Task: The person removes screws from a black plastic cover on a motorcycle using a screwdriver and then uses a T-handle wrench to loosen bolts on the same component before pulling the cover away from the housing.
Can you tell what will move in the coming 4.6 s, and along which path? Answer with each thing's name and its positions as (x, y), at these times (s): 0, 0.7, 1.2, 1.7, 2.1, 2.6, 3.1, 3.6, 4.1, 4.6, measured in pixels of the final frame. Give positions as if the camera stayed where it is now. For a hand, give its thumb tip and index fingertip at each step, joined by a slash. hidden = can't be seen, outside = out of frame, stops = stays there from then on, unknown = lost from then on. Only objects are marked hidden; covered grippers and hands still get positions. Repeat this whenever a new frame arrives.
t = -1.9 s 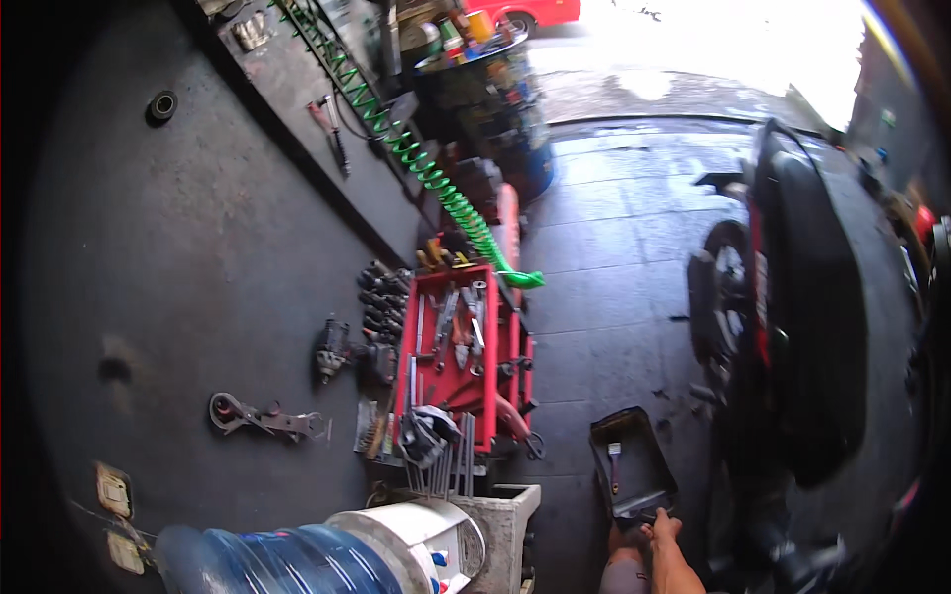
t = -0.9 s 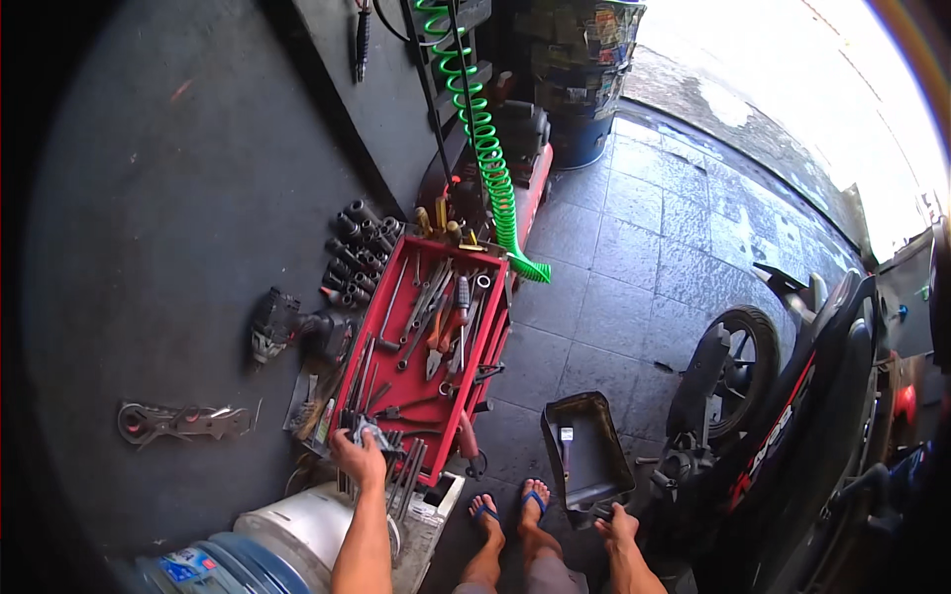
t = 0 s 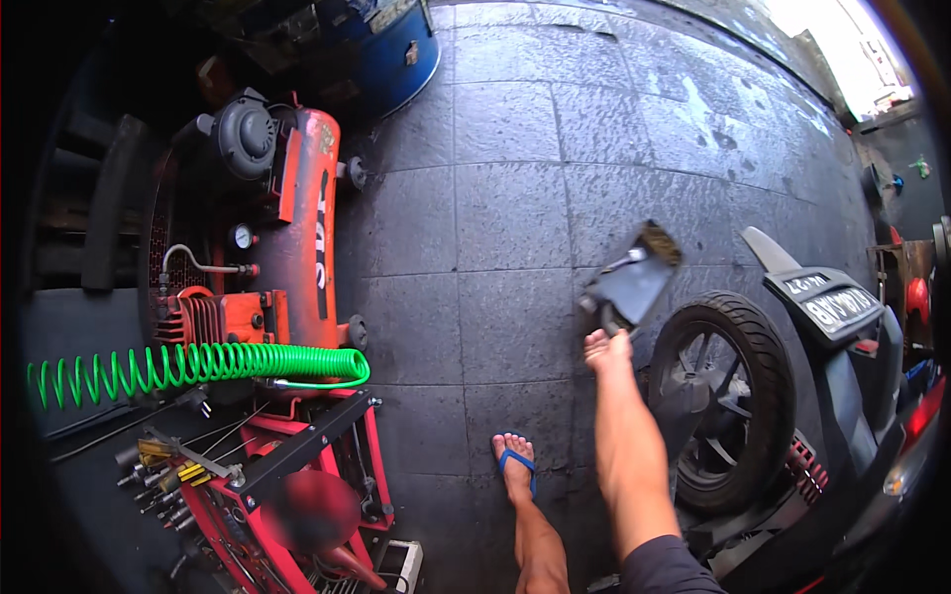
black plastic drain tray: (636, 279) (660, 263) stops
red and black screwdriver: (249, 545) (249, 545) (249, 545) (287, 593) outside outside outside outside outside outside
right hand: (617, 326)/(602, 331) outside (280, 551)/(265, 549) outside outside outside outside outside outside outside

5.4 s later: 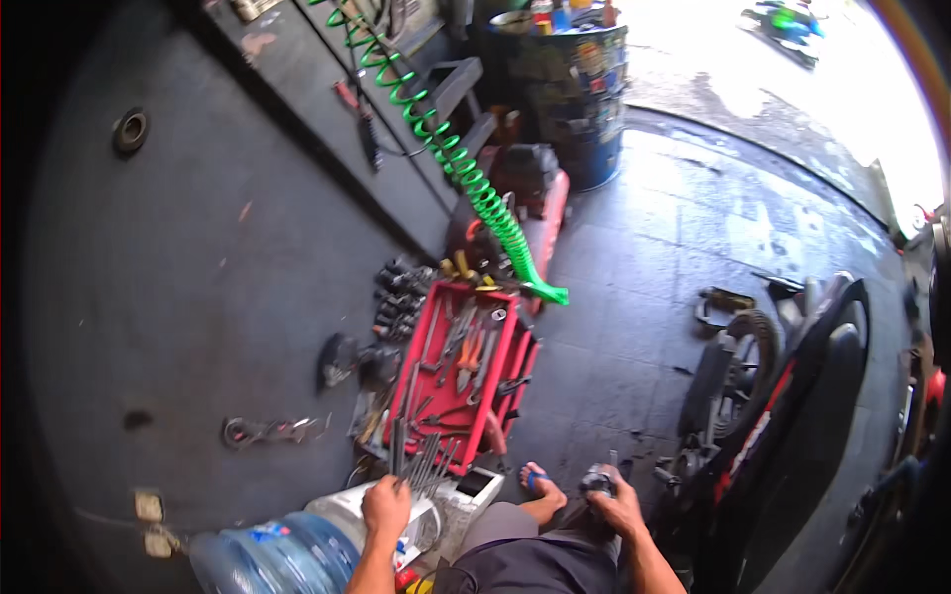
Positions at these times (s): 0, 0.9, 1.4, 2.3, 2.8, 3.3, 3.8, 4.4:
grey patterned rag: (597, 483) (752, 200) (809, 252) (865, 325) hidden hidden hidden (753, 402)
metal T-handle wrench: (397, 450) (771, 252) (838, 190) (860, 375) (795, 372) hidden hidden (749, 424)
small wooden stool: hidden hidden hidden (746, 524) (746, 524) (726, 527) (777, 497) hidden
left hand: (405, 483)/(398, 485) (646, 162)/(634, 172) (807, 170)/(801, 177) (859, 321)/(854, 325) (813, 436)/(813, 430) (691, 528)/(694, 536) (779, 491)/(782, 490) (785, 478)/(774, 478)
right hand: (592, 492)/(596, 480) (730, 230)/(728, 237) (804, 201)/(797, 197) (846, 325)/(838, 325) (796, 341)/(790, 333) (742, 332)/(738, 331) (740, 362)/(731, 363) (756, 390)/(746, 394)

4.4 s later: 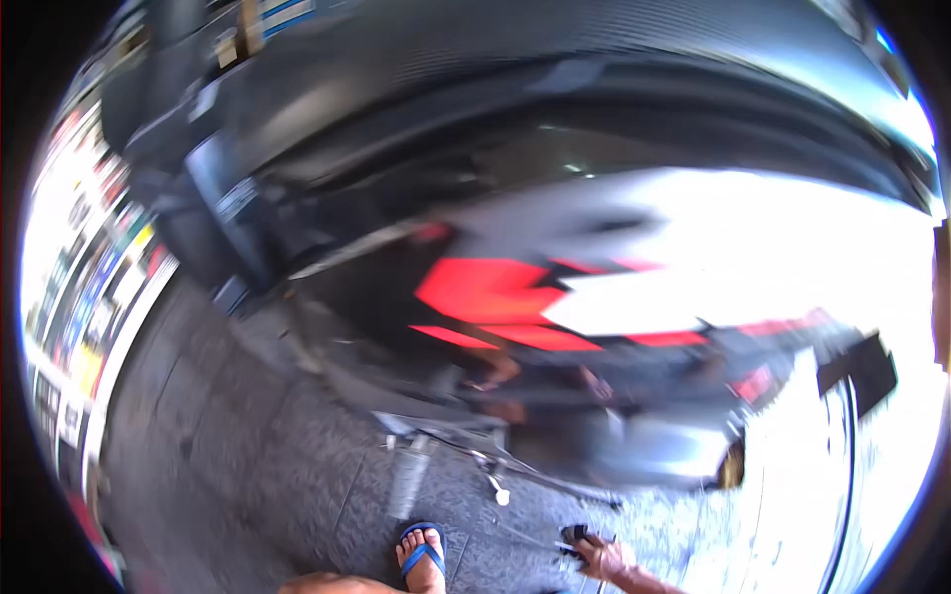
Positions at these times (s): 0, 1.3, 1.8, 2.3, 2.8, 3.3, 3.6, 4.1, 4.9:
black plastic drain tray: (712, 455) (712, 455) (713, 457) (651, 519) (598, 555) stops
grey patterned rag: (580, 539) (425, 519) (380, 464) (333, 393) (292, 311) stops
red and black screwdriver: hidden (597, 571) (704, 490) (597, 512) (498, 553) (574, 501) (589, 476) (606, 470) (604, 492)
metal T-handle wrench: (532, 539) outside stops
left hand: outside/(399, 573) (419, 540)/(423, 518) (281, 294)/(261, 279) (282, 289)/(262, 281) (390, 519)/(388, 504) (603, 451)/(595, 461) (609, 429)/(600, 446) (617, 430)/(610, 448) (625, 422)/(623, 443)
right hand: (581, 564)/(578, 543) (590, 557)/(597, 549) (695, 499)/(700, 499) (588, 528)/(594, 531) (490, 552)/(488, 554) (560, 535)/(597, 497) (584, 513)/(609, 476) (613, 509)/(611, 473) (593, 543)/(630, 522)

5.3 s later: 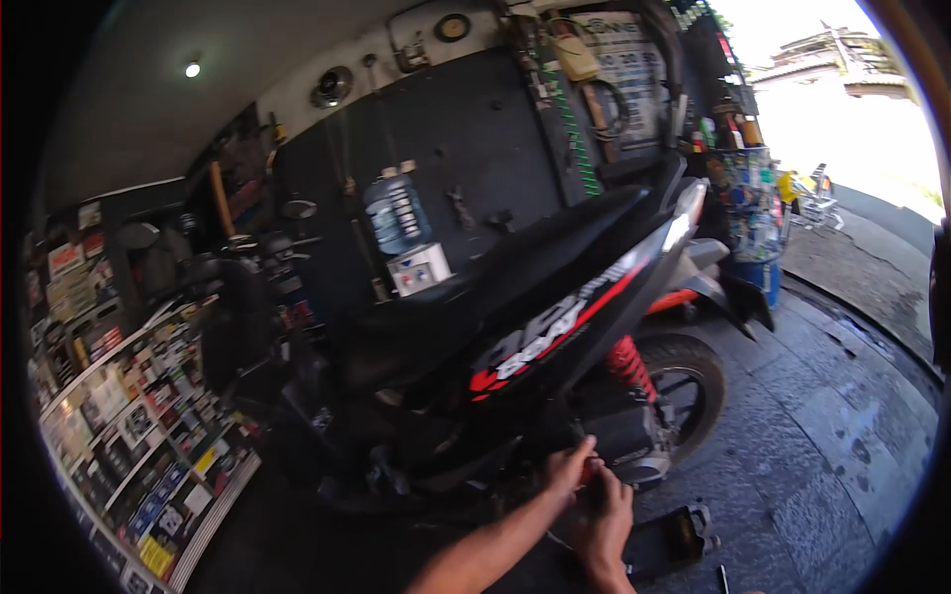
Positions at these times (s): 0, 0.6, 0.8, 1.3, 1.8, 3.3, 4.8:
red and black screwdriver: (591, 465) (590, 467) (598, 469) (588, 475) (585, 459) (579, 469) (607, 478)
left hand: (594, 437)/(598, 451) (583, 434)/(591, 454) (579, 444)/(600, 466) outside (565, 514)/(575, 529) (574, 425)/(576, 442) (573, 414)/(563, 422)
right hand: (591, 489)/(610, 473) (598, 484)/(593, 481) (613, 476)/(594, 486) (598, 486)/(594, 483) (596, 465)/(597, 457) (596, 478)/(613, 459) (606, 490)/(618, 471)

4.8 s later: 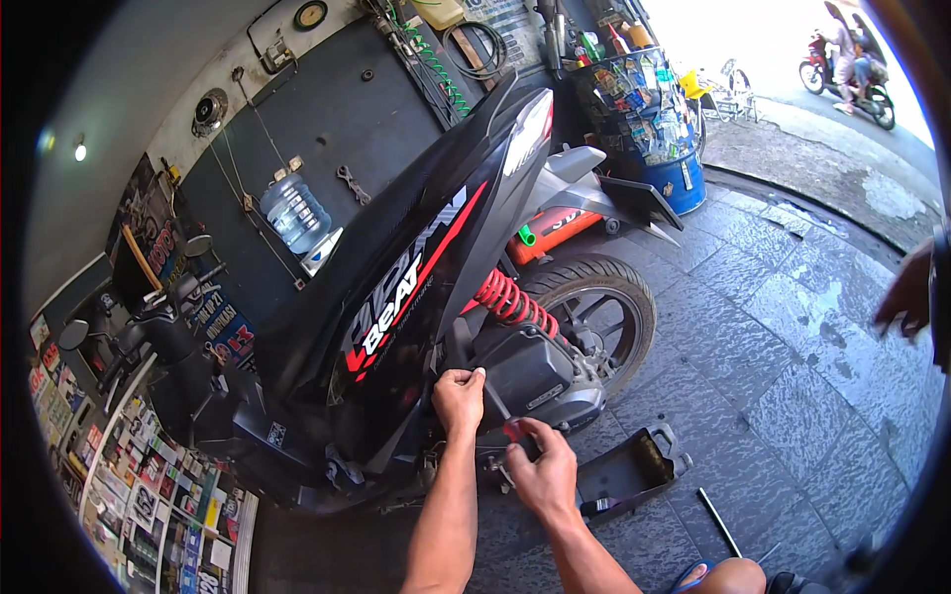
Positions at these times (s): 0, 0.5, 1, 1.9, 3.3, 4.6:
red and black screwdriver: (516, 431) (564, 389) (558, 388) (549, 375) (539, 388) hidden
scooter rear wheel: (582, 330) (582, 330) (582, 330) (582, 330) (582, 330) (552, 329)
left hand: (479, 368)/(472, 378) (483, 369)/(476, 379) (475, 371)/(468, 379) (471, 368)/(464, 375) (541, 362)/(547, 346) (490, 380)/(493, 354)
right hand: (517, 443)/(526, 421) (564, 400)/(573, 382) (559, 402)/(569, 382) (546, 398)/(563, 364) (593, 376)/(591, 384) (644, 385)/(648, 387)

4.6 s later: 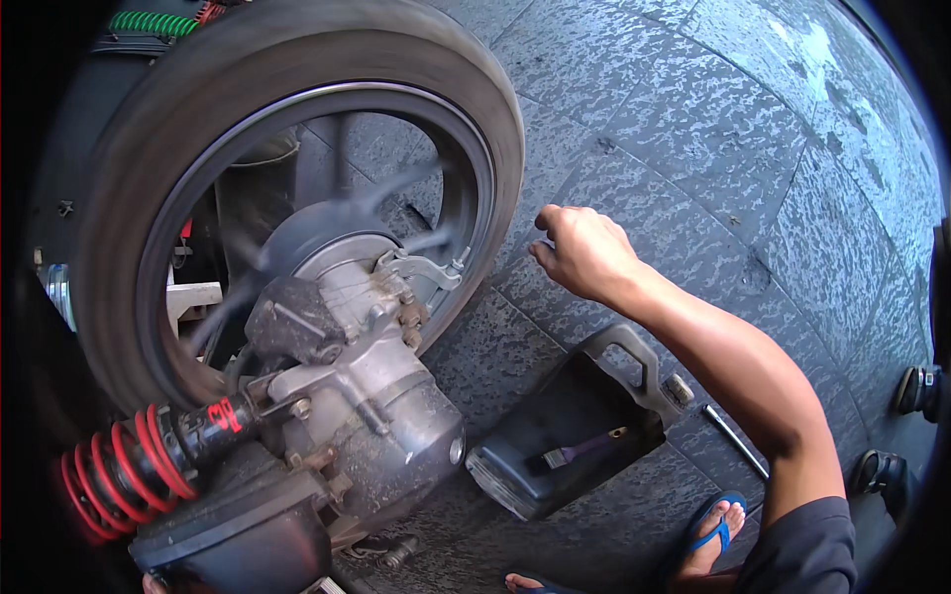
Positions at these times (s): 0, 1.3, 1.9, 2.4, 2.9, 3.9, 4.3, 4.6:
red and black screwdriver: hidden outside outside outside outside outside (371, 573) outside
scooter rear wheel: (305, 223) (213, 359) (213, 359) (213, 359) (213, 359) (213, 359) (256, 307) (342, 177)
left hand: outside (220, 529)/(268, 559) (223, 532)/(283, 561) (216, 545)/(261, 566) (212, 505)/(267, 520) (201, 505)/(242, 522) (221, 512)/(284, 530) (232, 536)/(293, 555)
right hand: (546, 242)/(556, 236) outside outside outside outside outside (68, 337)/(78, 212) (159, 191)/(184, 141)

